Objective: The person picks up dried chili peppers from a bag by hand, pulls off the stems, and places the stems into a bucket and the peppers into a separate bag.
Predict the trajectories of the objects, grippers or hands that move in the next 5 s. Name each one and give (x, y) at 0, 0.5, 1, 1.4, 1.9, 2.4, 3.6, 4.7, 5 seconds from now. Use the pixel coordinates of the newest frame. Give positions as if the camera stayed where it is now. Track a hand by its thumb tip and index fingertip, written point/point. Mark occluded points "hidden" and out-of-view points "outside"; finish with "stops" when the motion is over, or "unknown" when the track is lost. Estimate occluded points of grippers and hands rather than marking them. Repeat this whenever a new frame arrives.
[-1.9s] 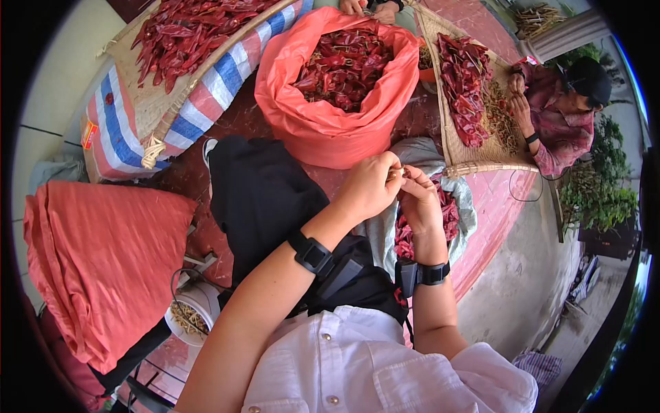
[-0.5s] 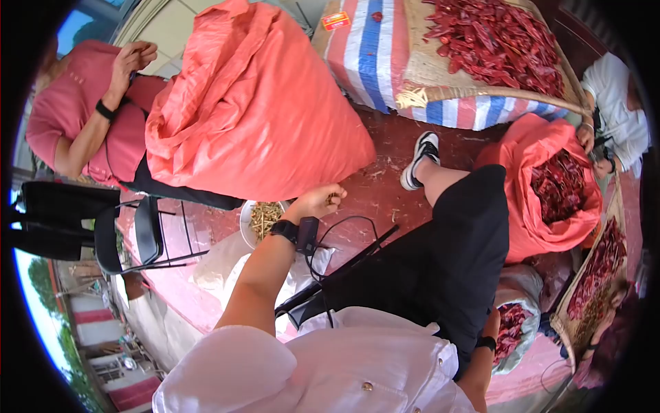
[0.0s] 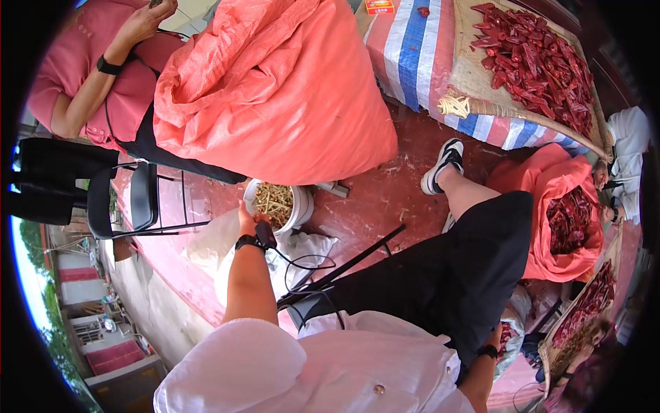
left hand: (240, 201)/(256, 211) (259, 197)/(259, 192) (361, 203)/(364, 200) (551, 145)/(546, 116) (582, 205)/(576, 191) (580, 179)/(572, 178) (584, 188)/(578, 181) (580, 195)/(577, 191) (580, 192)/(578, 188)
right hand: (496, 316)/(490, 311) (495, 312)/(490, 308) (503, 308)/(502, 303) (532, 293)/(534, 287) (566, 231)/(567, 223) (556, 192)/(556, 176) (567, 242)/(570, 229) (541, 224)/(544, 207) (547, 229)/(544, 219)

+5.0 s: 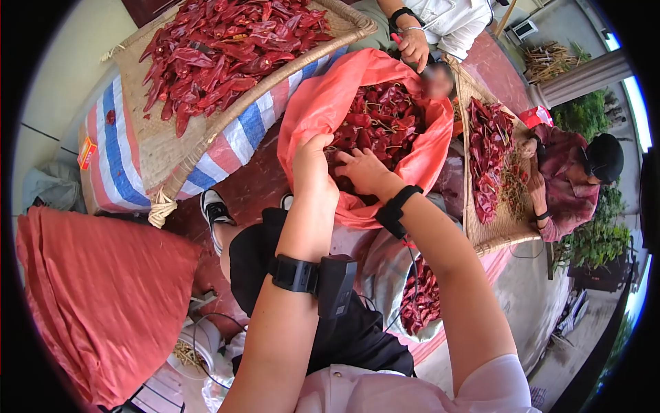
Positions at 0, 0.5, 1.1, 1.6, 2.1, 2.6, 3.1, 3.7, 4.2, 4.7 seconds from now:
bunch of long chili stems: hidden hidden hidden hidden (340, 132) (338, 132) (341, 134) (352, 144) (344, 133) (349, 131)
left hand: (327, 137)/(324, 131) (332, 134)/(326, 129) (328, 135)/(325, 131) (327, 131)/(321, 125) (327, 131)/(324, 125) (325, 131)/(323, 125) (328, 134)/(328, 130) (341, 135)/(335, 128) (360, 144)/(359, 136) (359, 144)/(364, 138)
right hand: (353, 180)/(341, 175) (378, 154)/(372, 137) (363, 174)/(352, 161) (386, 160)/(388, 138) (387, 158)/(383, 149) (373, 193)/(367, 184) (370, 151)/(366, 141) (384, 138)/(383, 134) (360, 156)/(355, 156) (395, 134)/(393, 119)

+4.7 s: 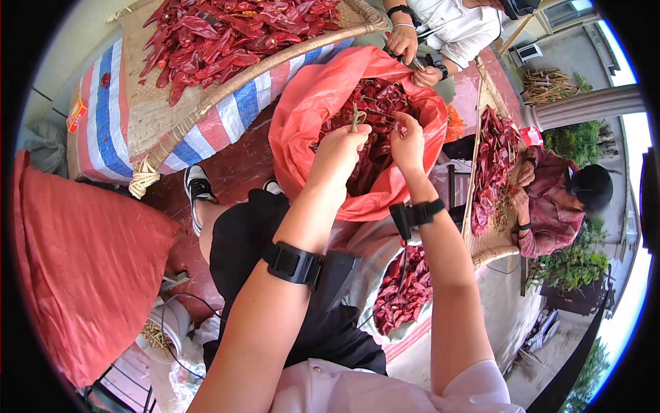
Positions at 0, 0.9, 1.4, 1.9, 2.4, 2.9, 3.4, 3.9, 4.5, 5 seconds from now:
bunch of long chili stems: (356, 119) (337, 112) (341, 115) (339, 110) (334, 117) (326, 114) (334, 109) (362, 130) (377, 137) (373, 131)
broad dried red chili: hidden hidden hidden hidden hidden (349, 105) (361, 103) (401, 137) (394, 153) (393, 158)
left hand: (365, 134)/(370, 129) (353, 124)/(357, 117) (356, 126)/(358, 120) (358, 121)/(358, 116) (357, 124)/(350, 117) (345, 117)/(350, 116) (356, 116)/(361, 118) (384, 144)/(384, 150) (383, 155)/(376, 161) (384, 148)/(378, 152)
right hand: (396, 131)/(397, 116) (401, 146)/(402, 134) (394, 123)/(395, 121) (389, 135)/(392, 125) (373, 161)/(367, 138) (374, 137)/(370, 128) (388, 136)/(382, 128) (389, 157)/(391, 124) (387, 164)/(398, 142) (385, 166)/(393, 150)

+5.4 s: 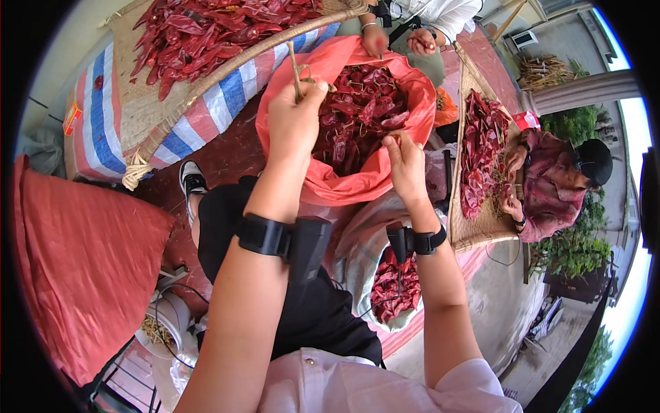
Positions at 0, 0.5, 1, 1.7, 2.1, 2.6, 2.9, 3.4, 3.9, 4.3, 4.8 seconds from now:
bunch of long chili stems: (299, 83) (352, 108) (390, 156) (377, 144) (382, 146) (389, 143) (381, 129) (352, 138) (345, 140) (317, 122) (318, 119)
broad dried red chili: (395, 137) (418, 237) hidden hidden hidden hidden hidden hidden hidden hidden hidden
dried red chili: hidden hidden (370, 172) (389, 166) (393, 169) (388, 168) (383, 167) (400, 206) (406, 250) hidden hidden
left hand: (324, 82)/(326, 93) (371, 124)/(366, 130) (382, 160)/(375, 173) (392, 157)/(389, 156) (397, 161)/(397, 159) (388, 146)/(389, 142) (386, 137)/(387, 138) (364, 125)/(368, 129) (351, 118)/(356, 122) (323, 101)/(327, 100) (346, 99)/(336, 99)
right hand: (388, 141)/(389, 141) (414, 237)/(417, 228) (390, 194)/(406, 162) (392, 172)/(395, 160) (395, 172)/(394, 160) (392, 148)/(381, 158) (388, 144)/(378, 139) (402, 206)/(394, 199) (400, 255)/(414, 241) (362, 152)/(364, 140) (341, 140)/(350, 133)

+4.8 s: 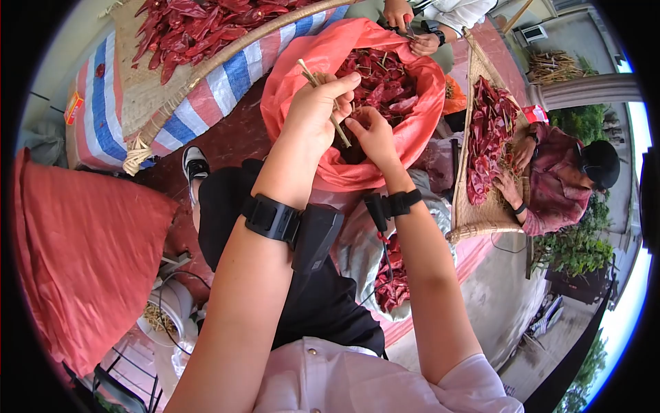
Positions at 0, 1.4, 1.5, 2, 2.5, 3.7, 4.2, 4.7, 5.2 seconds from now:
bunch of long chili stems: (324, 98) (344, 116) (347, 119) (334, 115) (328, 107) (349, 101) (385, 114) (351, 112) (373, 118)
dark red dried chili: hidden (373, 128) (377, 130) (417, 222) hidden hidden hidden hidden hidden
small dried red chili: hidden hidden hidden hidden hidden (382, 122) (398, 137) (393, 140) (410, 147)
left hand: (353, 78)/(342, 77) (368, 99)/(369, 106) (370, 99)/(371, 107) (338, 86)/(341, 91) (333, 79)/(338, 82) (379, 111)/(377, 108) (393, 118)/(386, 115) (361, 94)/(367, 98) (404, 137)/(394, 141)
right hand: (347, 123)/(357, 115) (378, 119)/(369, 115) (382, 121)/(374, 117) (418, 223)/(418, 216) (391, 170)/(397, 149) (382, 128)/(374, 117) (399, 128)/(385, 135) (394, 143)/(387, 131) (409, 150)/(412, 133)

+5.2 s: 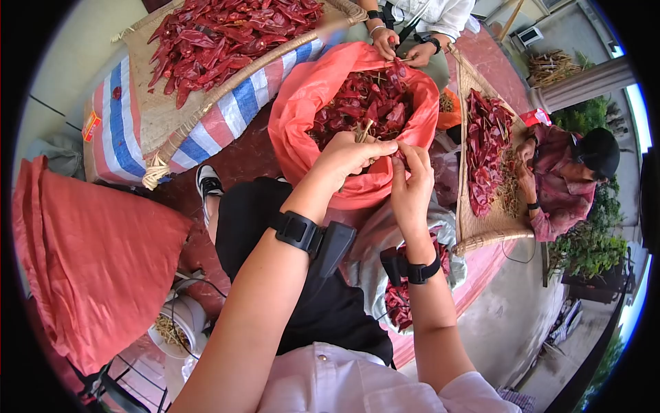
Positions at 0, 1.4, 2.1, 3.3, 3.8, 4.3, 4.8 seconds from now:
bunch of long chili stems: (363, 132) (385, 211) (381, 212) (383, 212) (385, 217) (390, 228) (389, 219)
small dried red chili: (398, 156) (402, 233) (402, 233) (396, 232) (400, 237) (402, 237) (405, 239)
left hand: (391, 146)/(384, 152) (389, 227)/(379, 228) (388, 229)/(380, 231) (390, 226)/(386, 224) (394, 233)/(396, 227) (395, 232)/(397, 227) (394, 232)/(392, 230)
right hand: (398, 159)/(399, 143) (409, 240)/(411, 234) (407, 239)/(408, 233) (402, 234)/(404, 229) (403, 236)/(403, 234) (405, 231)/(402, 230) (398, 246)/(402, 235)

